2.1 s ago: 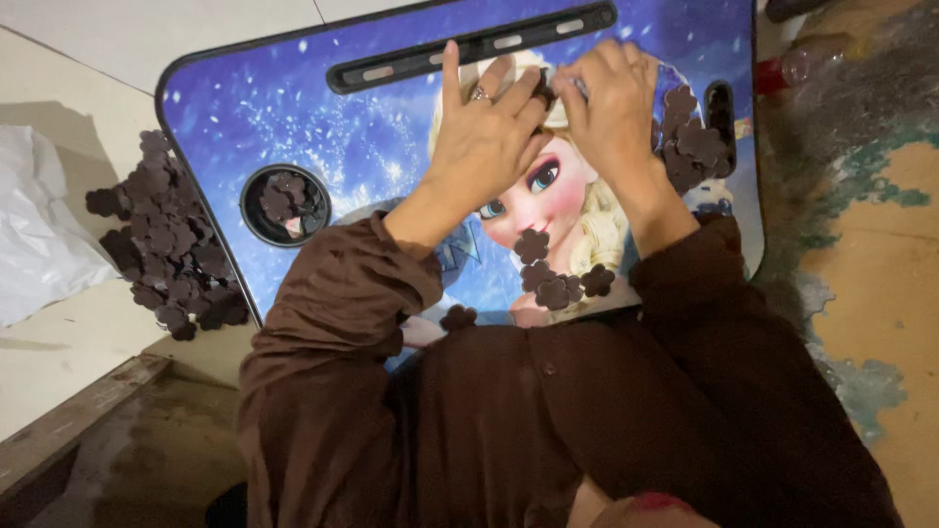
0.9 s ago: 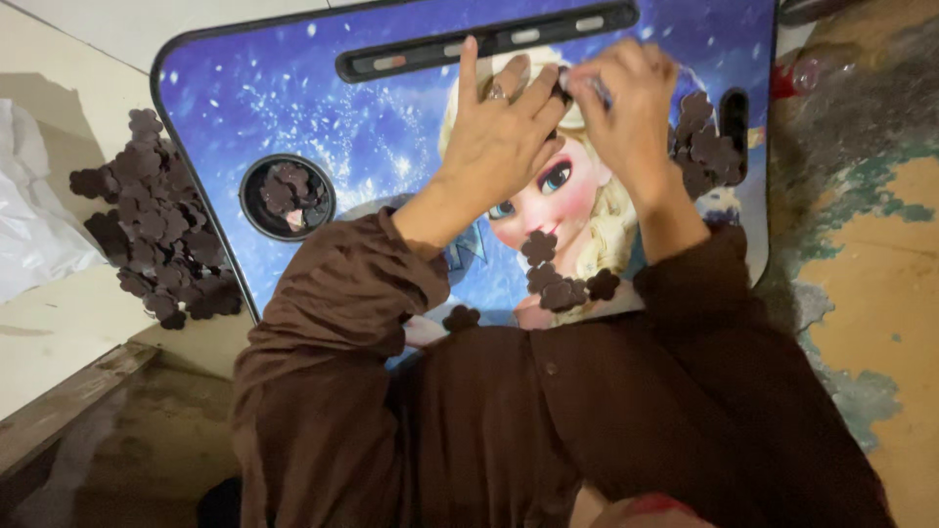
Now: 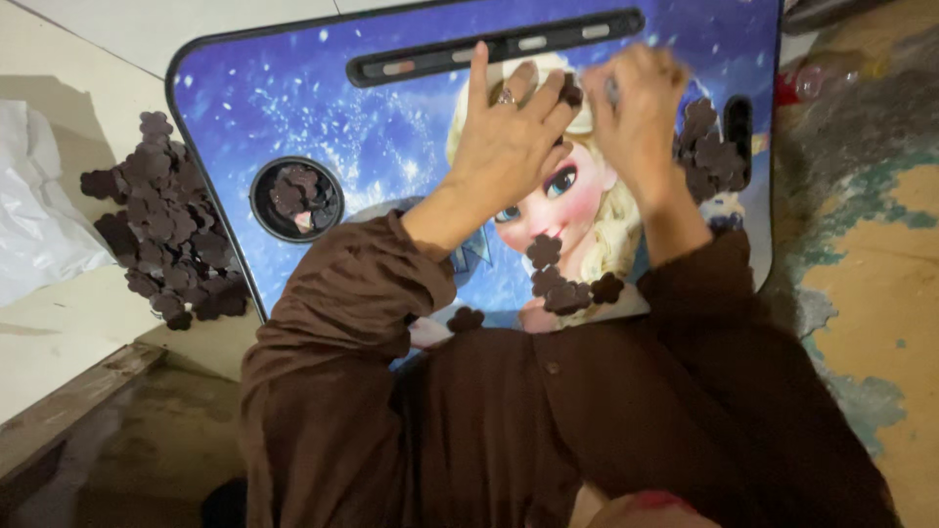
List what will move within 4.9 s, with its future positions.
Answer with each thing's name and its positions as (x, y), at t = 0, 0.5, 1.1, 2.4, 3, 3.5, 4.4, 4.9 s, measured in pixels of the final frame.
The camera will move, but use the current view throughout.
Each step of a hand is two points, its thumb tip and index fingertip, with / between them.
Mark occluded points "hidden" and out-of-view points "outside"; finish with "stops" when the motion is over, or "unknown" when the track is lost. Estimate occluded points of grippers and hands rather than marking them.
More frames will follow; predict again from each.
dark brown flower-shaped cutout: (569, 92) (571, 44) (568, 27) outside (707, 193) (758, 129) outside outside
small gray cloth: (607, 88) (600, 79) (601, 64) (670, 29) (664, 152) (672, 99) (669, 109) (669, 109)
clear plastic bottle with yellow cap: (832, 75) (832, 75) (832, 75) (832, 75) (832, 75) (832, 75) outside outside
left hand: (564, 154)/(569, 102) (561, 56)/(566, 31) (559, 41)/(556, 22) (604, 13)/outside (667, 212)/(657, 202) (709, 174)/(710, 156) (855, 65)/(848, 35) (813, 34)/(812, 7)
right hand: (588, 83)/(594, 89) (580, 43)/(592, 45) (589, 27)/(594, 29) outside (724, 186)/(732, 179) (795, 75)/(800, 69) outside outside

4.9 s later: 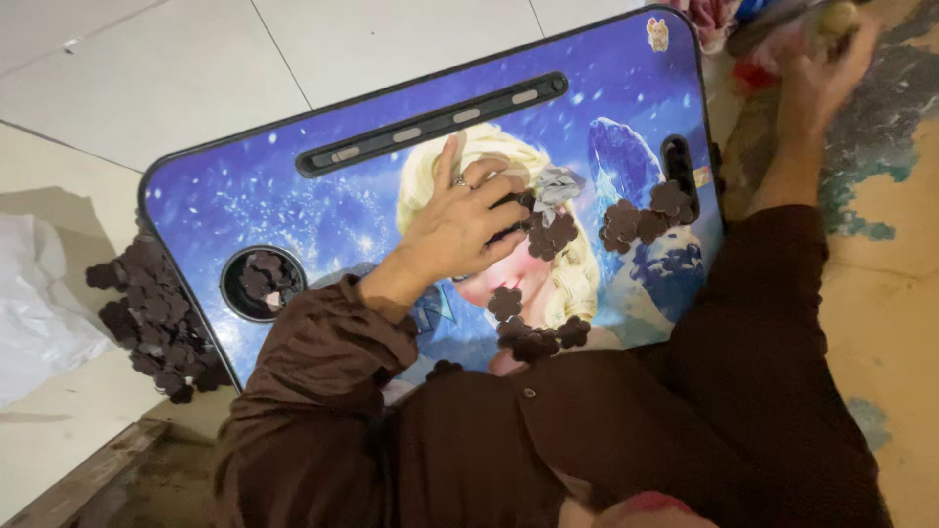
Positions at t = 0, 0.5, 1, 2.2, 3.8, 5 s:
dark brown flower-shaped cutout: (525, 201) (498, 253) (502, 256) (512, 255) (515, 281) (519, 305)
small gray cloth: (556, 188) (556, 188) (556, 188) (556, 188) (556, 188) (679, 124)
clear plastic bottle with yellow cap: (810, 37) (673, 118) (662, 123) (735, 135) (733, 219) hidden
left hand: (520, 239)/(516, 222) (494, 287)/(492, 270) (497, 287)/(495, 273) (506, 286)/(506, 271) (509, 313)/(506, 300) (504, 328)/(506, 315)
right hand: (791, 18)/outside (661, 136)/(650, 108) (658, 139)/(635, 122) (741, 104)/(768, 83) (692, 171)/(697, 155) (694, 192)/(697, 178)

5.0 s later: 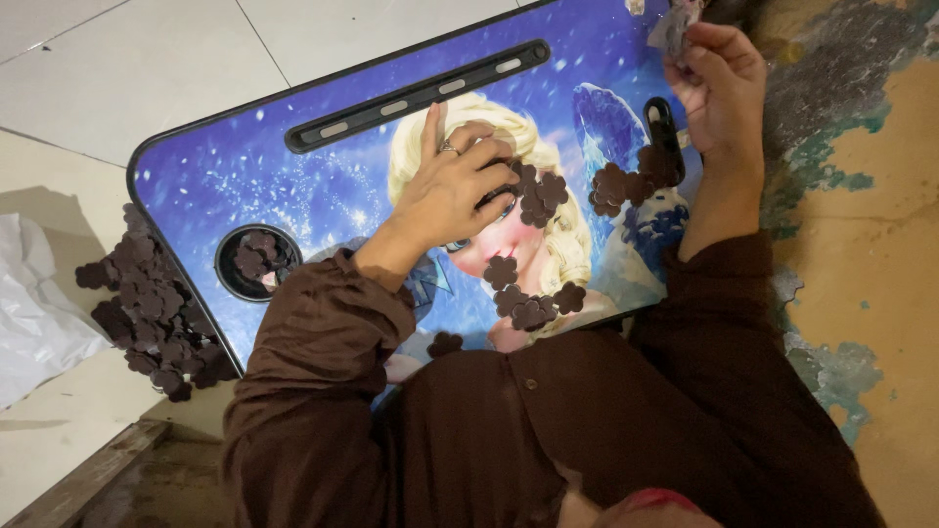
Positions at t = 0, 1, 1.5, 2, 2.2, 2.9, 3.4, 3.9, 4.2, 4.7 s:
dark brown flower-shaped cutout: (522, 173) (530, 156) (533, 156) (532, 152) (531, 149) (528, 144) (525, 145) (511, 146) (502, 146) (492, 144)
small gray cloth: (672, 32) (694, 19) (698, 20) (686, 32) (682, 28) (647, 45) (643, 33) (639, 38) (544, 126) (514, 149)
left hand: (508, 201)/(509, 187) (516, 185)/(516, 170) (516, 182)/(517, 166) (517, 178)/(515, 164) (516, 177)/(515, 162) (513, 172)/(512, 158) (510, 173)/(510, 158) (501, 164)/(500, 155) (491, 163)/(487, 157) (482, 156)/(477, 152)
right hand: (695, 47)/(697, 30) (728, 27)/(721, 10) (705, 40)/outside (695, 31)/(708, 16) (707, 28)/(704, 17) (662, 31)/(654, 18) (647, 38)/(643, 22) (640, 37)/(636, 30) (542, 123)/(539, 112) (501, 148)/(505, 141)

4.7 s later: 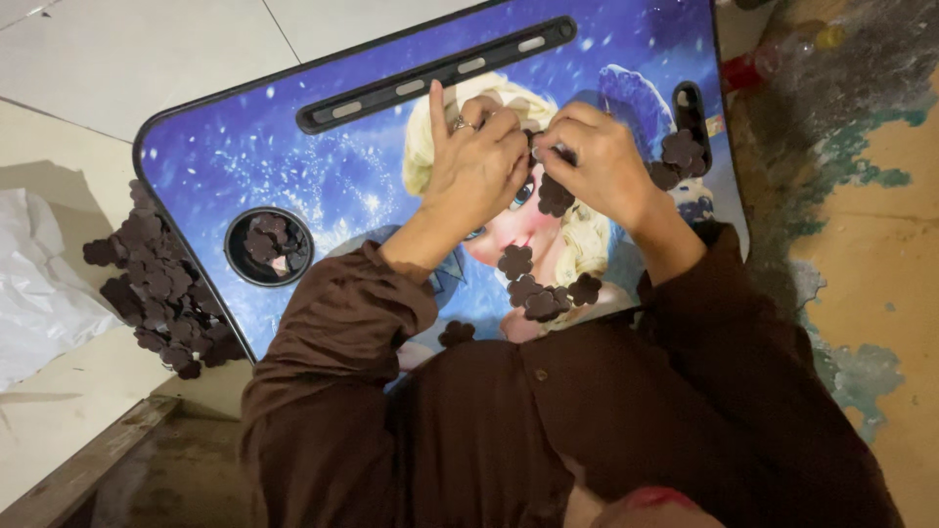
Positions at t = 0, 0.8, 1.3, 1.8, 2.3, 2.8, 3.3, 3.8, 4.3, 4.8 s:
dark brown flower-shaped cutout: (533, 145) (527, 154) (526, 162) (521, 145) (524, 152) (538, 169) (535, 166) (532, 163) (531, 161) (540, 163)
small gray cloth: (546, 145) (570, 163) (542, 156) (541, 154) (540, 153) (611, 111) (673, 66) (545, 150) (548, 151) (562, 164)
left hand: (522, 158)/(517, 153) (514, 164)/(508, 163) (500, 195)/(509, 175) (507, 191)/(508, 177) (508, 196)/(511, 182) (525, 194)/(516, 193) (559, 166)/(546, 169) (523, 140)/(509, 143) (515, 142)/(505, 146) (521, 149)/(509, 149)
right hand: (542, 150)/(547, 143) (556, 167)/(556, 159) (547, 158)/(543, 147) (521, 152)/(522, 144) (535, 159)/(541, 152) (618, 116)/(618, 113) (663, 75)/(669, 65) (543, 158)/(545, 147) (545, 158)/(549, 148) (558, 170)/(564, 163)

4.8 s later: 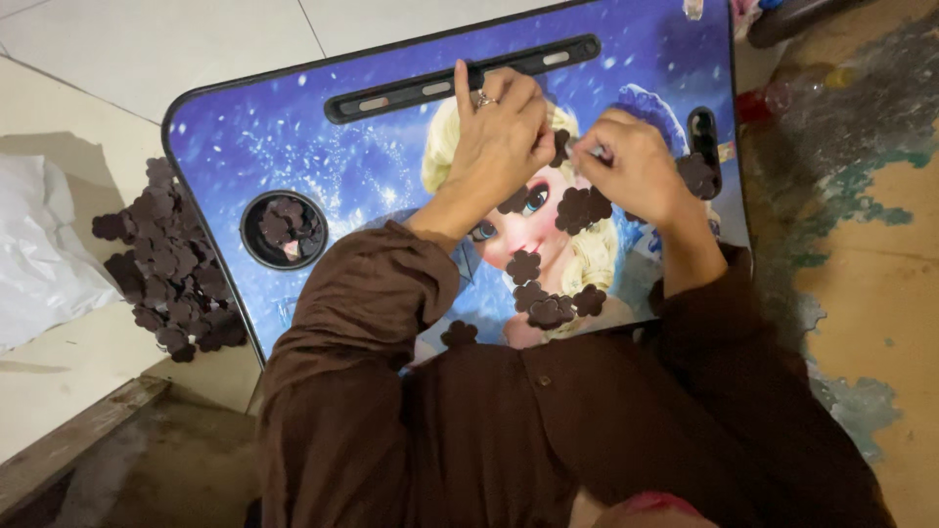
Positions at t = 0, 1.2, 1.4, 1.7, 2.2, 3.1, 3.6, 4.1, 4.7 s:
dark brown flower-shaped cutout: (560, 147) (571, 165) (575, 178) (588, 157) (579, 126) (589, 148) (599, 134) (587, 135) (577, 162)
small gray cloth: (581, 151) (701, 93) (726, 62) (722, 71) (592, 118) (695, 99) (702, 66) (605, 124) (589, 144)
left hand: (544, 133)/(533, 131) (556, 153)/(539, 148) (558, 159)/(543, 155) (571, 173)/(582, 149) (578, 146)/(567, 114) (579, 156)/(579, 133) (589, 158)/(602, 131) (585, 158)/(582, 131) (578, 179)/(570, 153)
right hand: (577, 157)/(582, 151) (694, 100)/(694, 90) (720, 66)/(724, 55) (709, 69)/(718, 71) (591, 124)/(600, 121) (686, 108)/(688, 106) (697, 62)/(706, 66) (607, 134)/(615, 129) (592, 153)/(595, 145)

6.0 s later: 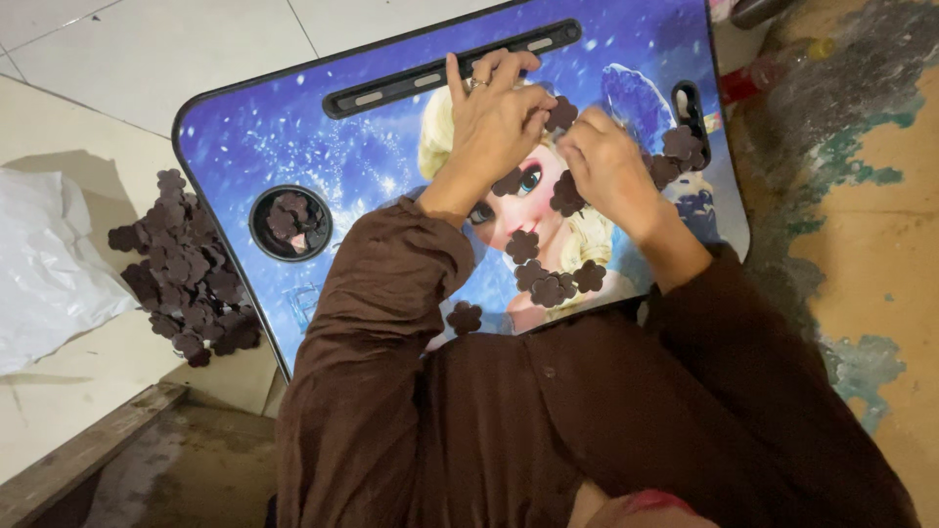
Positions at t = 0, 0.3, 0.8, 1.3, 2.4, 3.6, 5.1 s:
dark brown flower-shaped cutout: (560, 113) (555, 125) (563, 126) (579, 137) (549, 124) (536, 118) (546, 104)
small gray cloth: hidden (568, 119) (578, 115) (642, 124) (558, 113) (552, 114) (554, 57)
left hand: (544, 117)/(549, 111) (541, 125)/(545, 119) (547, 127)/(553, 121) (576, 153)/(566, 140) (542, 118)/(540, 101) (532, 114)/(527, 93) (527, 103)/(518, 95)
right hand: (564, 147)/(568, 144) (572, 130)/(577, 127) (584, 131)/(590, 128) (646, 133)/(644, 136) (564, 129)/(568, 125) (559, 123)/(564, 122) (560, 70)/(562, 70)

